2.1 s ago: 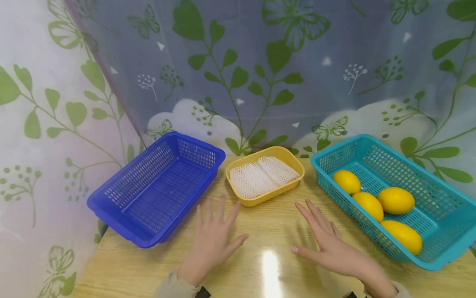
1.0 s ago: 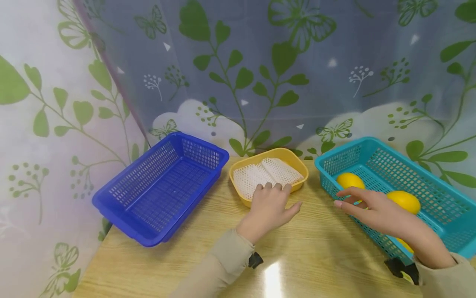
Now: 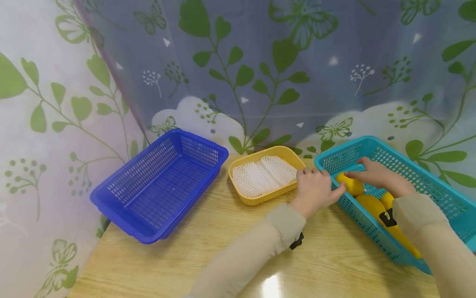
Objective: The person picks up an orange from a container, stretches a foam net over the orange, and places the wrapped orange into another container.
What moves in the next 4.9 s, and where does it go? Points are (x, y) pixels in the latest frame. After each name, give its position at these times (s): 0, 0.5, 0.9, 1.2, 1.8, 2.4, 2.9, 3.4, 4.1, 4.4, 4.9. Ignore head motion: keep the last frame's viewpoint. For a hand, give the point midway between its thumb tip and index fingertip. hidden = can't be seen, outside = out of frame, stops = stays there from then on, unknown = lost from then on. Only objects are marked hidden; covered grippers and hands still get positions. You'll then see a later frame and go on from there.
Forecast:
yellow-orange citrus fruit: (350, 184) (349, 182) (349, 182) (351, 180) (358, 177) (366, 168) (360, 161) (342, 166) (316, 187) (308, 199) (292, 216)
left hand: (327, 179) (333, 181) (333, 182) (332, 184) (336, 183) (338, 181) (328, 191) (297, 205) (277, 219) (271, 218) (269, 217)
right hand: (347, 167) (341, 176) (341, 179) (342, 178) (349, 172) (357, 160) (352, 155) (335, 162) (307, 182) (300, 193) (285, 211)

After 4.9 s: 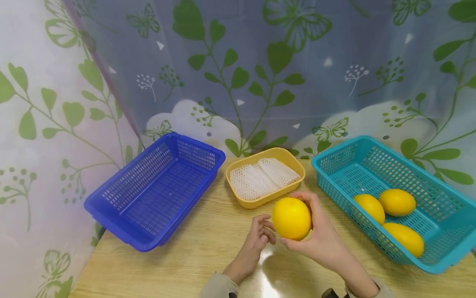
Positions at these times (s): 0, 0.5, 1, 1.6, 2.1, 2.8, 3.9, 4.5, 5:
yellow-orange citrus fruit: (292, 219) (282, 231) (277, 237) (276, 246) (276, 245) (271, 241) (273, 243) stops
left hand: (268, 219) (267, 220) (270, 221) (278, 228) (283, 239) (277, 234) (280, 237) (280, 240) (281, 241)
right hand: (284, 213) (276, 227) (272, 230) (270, 231) (276, 230) (278, 229) (277, 172) (276, 173) (280, 168)

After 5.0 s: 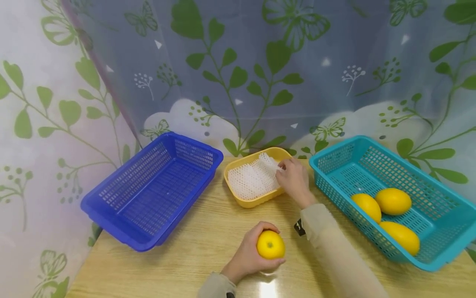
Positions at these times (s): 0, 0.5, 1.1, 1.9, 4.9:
white foam net sleeve: (272, 166) (276, 159) (272, 159) (268, 194) (268, 237)
left hand: (279, 240) (267, 222) (253, 197) (259, 200) unknown
right hand: (278, 167) (283, 160) (285, 165) (280, 202) (280, 209)

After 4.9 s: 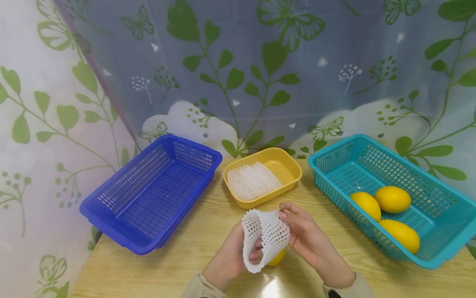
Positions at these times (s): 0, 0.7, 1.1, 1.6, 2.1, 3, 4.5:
white foam net sleeve: (266, 238) (266, 242) (266, 240) (267, 243) (269, 246) stops
right hand: (279, 209) (273, 219) (279, 216) (279, 217) (281, 221) (279, 229) (280, 227)

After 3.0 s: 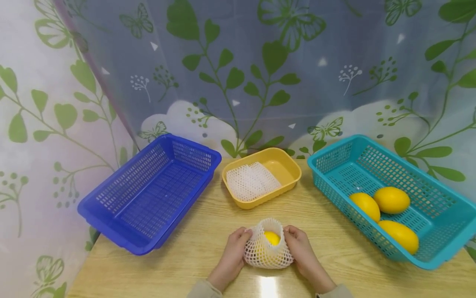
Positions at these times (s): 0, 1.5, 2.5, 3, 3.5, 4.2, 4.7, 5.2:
yellow-orange citrus fruit: (270, 246) (270, 246) (255, 235) (258, 236) (262, 233) (264, 233) (268, 230) (269, 227)
white foam net sleeve: (269, 247) (271, 248) (260, 237) (262, 238) (265, 239) (265, 240) (269, 237) (270, 233)
left hand: (253, 226) (272, 243) (260, 230) (257, 233) (263, 231) (262, 230) (258, 227) (254, 225)

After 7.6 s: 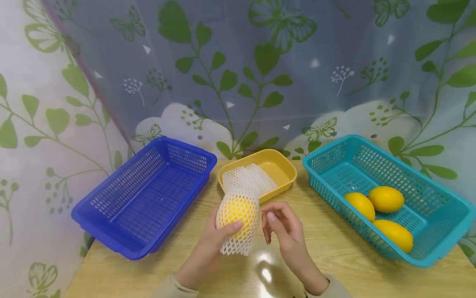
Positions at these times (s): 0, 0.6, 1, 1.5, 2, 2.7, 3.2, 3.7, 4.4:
yellow-orange citrus fruit: (238, 215) (187, 192) (167, 172) (156, 165) (160, 166) (164, 168) (163, 168) (161, 169) (158, 171)
white foam net sleeve: (239, 220) (188, 197) (165, 176) (157, 168) (161, 169) (165, 170) (163, 171) (159, 177) (159, 177)
left hand: (239, 209) (193, 186) (175, 169) (166, 165) (167, 166) (170, 167) (169, 163) (178, 155) (210, 156)
right hand: (265, 209) (234, 182) (216, 175) (203, 179) (201, 183) (201, 183) (202, 182) (204, 180) (236, 169)

